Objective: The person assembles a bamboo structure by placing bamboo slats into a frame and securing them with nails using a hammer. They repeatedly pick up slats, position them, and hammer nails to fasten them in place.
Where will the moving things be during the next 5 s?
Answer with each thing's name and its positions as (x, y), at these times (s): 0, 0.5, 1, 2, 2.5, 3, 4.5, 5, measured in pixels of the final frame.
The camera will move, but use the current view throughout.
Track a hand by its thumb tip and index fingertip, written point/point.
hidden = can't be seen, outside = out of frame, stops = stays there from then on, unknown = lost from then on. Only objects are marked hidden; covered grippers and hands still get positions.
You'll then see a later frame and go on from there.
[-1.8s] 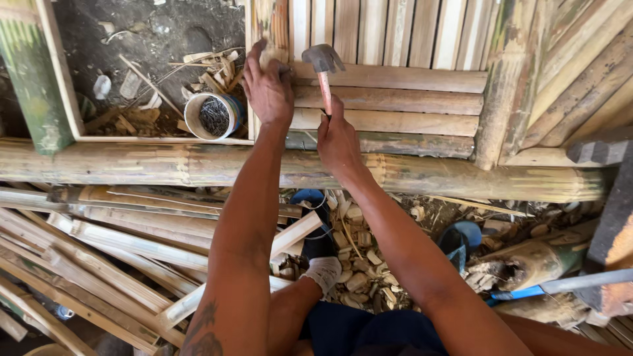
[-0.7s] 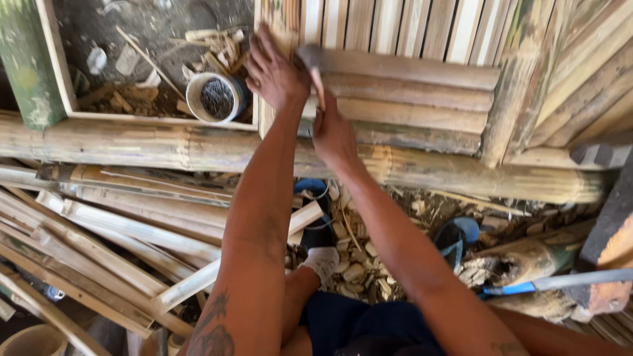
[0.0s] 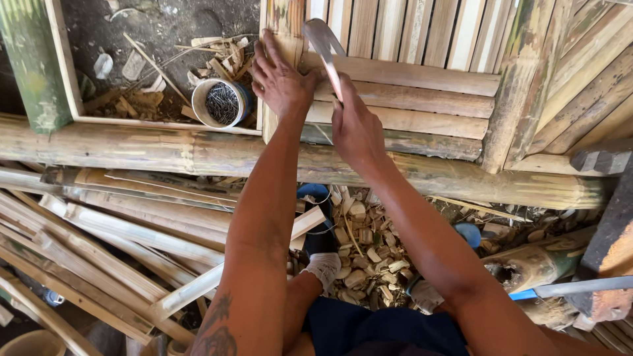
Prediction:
claw hammer: (334, 79) (353, 78) (390, 164) (399, 171) stops
tan bamboo slat: hidden hidden hidden (202, 151) (202, 151) (181, 154) (409, 57) (398, 65)
pale white bamboo slat: (208, 282) (208, 282) (208, 282) (222, 242) (316, 237) stops
left hand: (321, 80)/(261, 32) (325, 74)/(266, 30) (326, 92)/(331, 66) (211, 204)/(214, 204) (182, 195)/(185, 197) (205, 178)/(199, 176) (390, 68)/(408, 34) (387, 80)/(402, 46)
right hand: (335, 104)/(341, 69) (357, 107)/(360, 79) (390, 178)/(394, 157) (309, 191)/(303, 178) (263, 178)/(254, 165) (270, 178)/(263, 165) (523, 62)/(536, 60) (510, 74)/(533, 66)

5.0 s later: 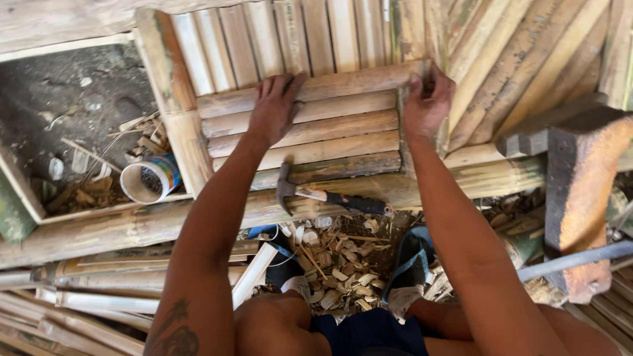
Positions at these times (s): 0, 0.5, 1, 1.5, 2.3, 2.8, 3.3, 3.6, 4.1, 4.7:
blue-handled machete: (569, 262) (569, 262) (569, 262) (569, 262) (562, 238) (628, 207) (604, 191) (623, 199) outside outside
tan bamboo slat: (315, 88) (297, 90) (299, 86) (298, 85) (463, 172) (461, 177) (466, 172) (466, 182) (514, 209) (525, 214)
left hand: (299, 108)/(302, 75) (346, 103)/(347, 64) (383, 87)/(369, 56) (383, 89)/(365, 59) (562, 210)/(562, 180) (566, 211)/(560, 183) (548, 206)/(550, 179) (483, 206)/(501, 185) (501, 234)/(501, 220) (488, 241)/(478, 236)
right hand: (414, 77)/(433, 65) (403, 71)/(422, 57) (406, 67)/(423, 53) (425, 81)/(430, 67) (498, 258)/(513, 261) (554, 242)/(567, 230) (538, 229)/(539, 225) (551, 231)/(554, 231) (576, 248)/(584, 252) (604, 263)/(613, 265)

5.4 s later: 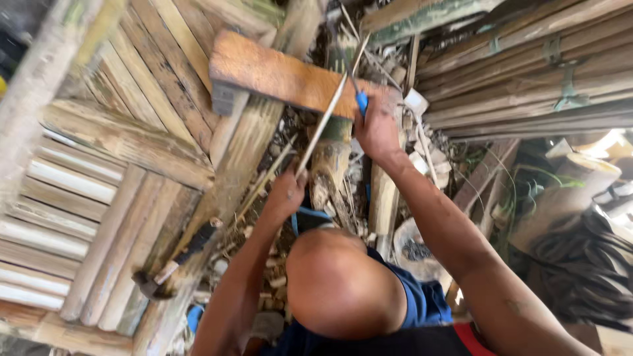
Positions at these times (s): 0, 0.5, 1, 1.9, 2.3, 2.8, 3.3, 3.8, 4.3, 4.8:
claw hammer: (178, 260) (178, 260) (178, 260) (178, 260) (178, 260) (178, 260) (178, 260) (178, 260) (200, 265) (126, 177)
blue-handled machete: (353, 79) (341, 84) (306, 161) stops
tan bamboo slat: (321, 129) (257, 147) (3, 312) (47, 291) (53, 287) (54, 291) (34, 308) stops
left hand: (301, 174)/(293, 161) (261, 167)/(241, 147) (51, 294)/(15, 284) (54, 342)/(33, 336) (61, 339)/(40, 334) (61, 344)/(35, 339) outside outside (27, 301)/(23, 303) (93, 197)/(85, 194)
right hand: (358, 115)/(368, 105) (348, 136)/(363, 122) (121, 188)/(100, 179) (112, 203)/(93, 195) (118, 200)/(98, 194) (118, 197)/(97, 188) (114, 355)/(107, 353) (115, 351)/(106, 346) (176, 299)/(169, 284) (106, 211)/(68, 196)

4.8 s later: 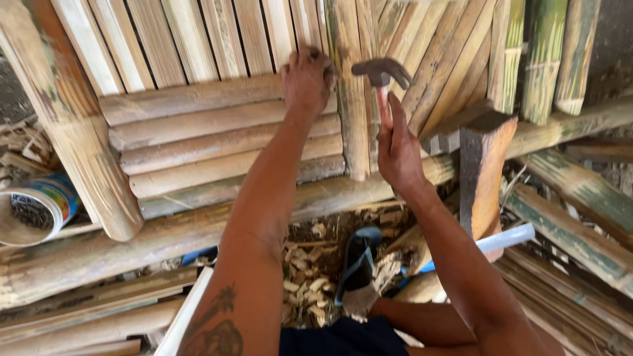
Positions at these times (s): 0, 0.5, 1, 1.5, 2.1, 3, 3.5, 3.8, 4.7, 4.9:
claw hammer: (385, 114) (362, 103) (357, 107) (369, 107) (362, 115) (362, 119) (356, 117) (283, 136) (177, 146) (167, 144)
left hand: (332, 82)/(329, 72) (330, 81)/(327, 72) (329, 82)/(325, 70) (303, 98)/(308, 77) (302, 98)/(307, 79) (302, 96)/(307, 79) (284, 98)/(292, 79) (125, 135)/(122, 110) outside (17, 191)/(22, 192)
right hand: (384, 131)/(393, 98) (362, 122)/(361, 78) (359, 129)/(355, 85) (365, 120)/(364, 78) (358, 121)/(349, 90) (362, 124)/(352, 90) (356, 131)/(350, 90) (283, 148)/(281, 113) (180, 159)/(152, 124) (173, 158)/(141, 125)

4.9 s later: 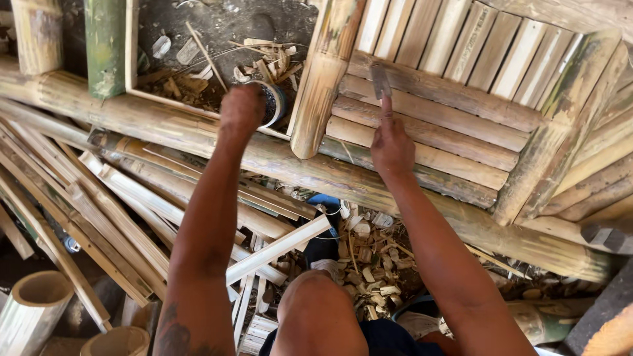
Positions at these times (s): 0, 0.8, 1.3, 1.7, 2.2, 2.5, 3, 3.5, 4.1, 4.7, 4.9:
claw hammer: (387, 117) (384, 112) (386, 111) (390, 97) (391, 88) (404, 78) (383, 83) (395, 87) (408, 122) (389, 167) (389, 167)
left hand: (256, 98)/(256, 100) (296, 51)/(302, 54) (357, 49)/(352, 44) (354, 47)/(353, 45) (362, 58)/(354, 46) (368, 73)/(355, 42) (369, 75)/(335, 12) (372, 72)/(335, 11) (329, 79)/(308, 41) (245, 178)/(245, 169) (208, 196)/(207, 190)
right hand: (381, 130)/(390, 94) (380, 128)/(387, 92) (381, 127)/(390, 90) (383, 114)/(397, 75) (385, 102)/(397, 56) (400, 99)/(414, 57) (382, 98)/(391, 55) (384, 93)/(389, 48) (407, 137)/(414, 107) (302, 189)/(290, 172) (295, 198)/(283, 182)

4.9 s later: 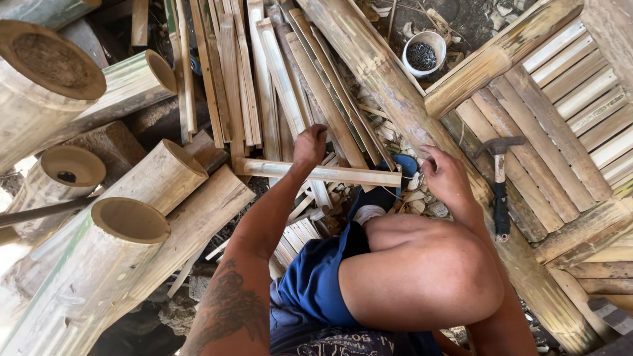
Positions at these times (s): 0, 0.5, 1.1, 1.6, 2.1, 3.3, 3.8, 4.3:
speckled tan bamboo slat: (305, 87) (296, 81) (281, 56) (517, 132) (548, 132) (576, 139) (555, 346) (530, 349)
left hand: (325, 132)/(324, 127) (327, 112)/(316, 105) (320, 105)/(300, 91) (470, 129)/(498, 105) (513, 122)/(544, 111) (576, 171)/(611, 167) outside outside
right hand: (423, 163)/(420, 146) (393, 157)/(393, 142) (411, 162)/(411, 149) (562, 191)/(579, 186) (574, 203)/(594, 196) (604, 297)/(608, 287) outside outside

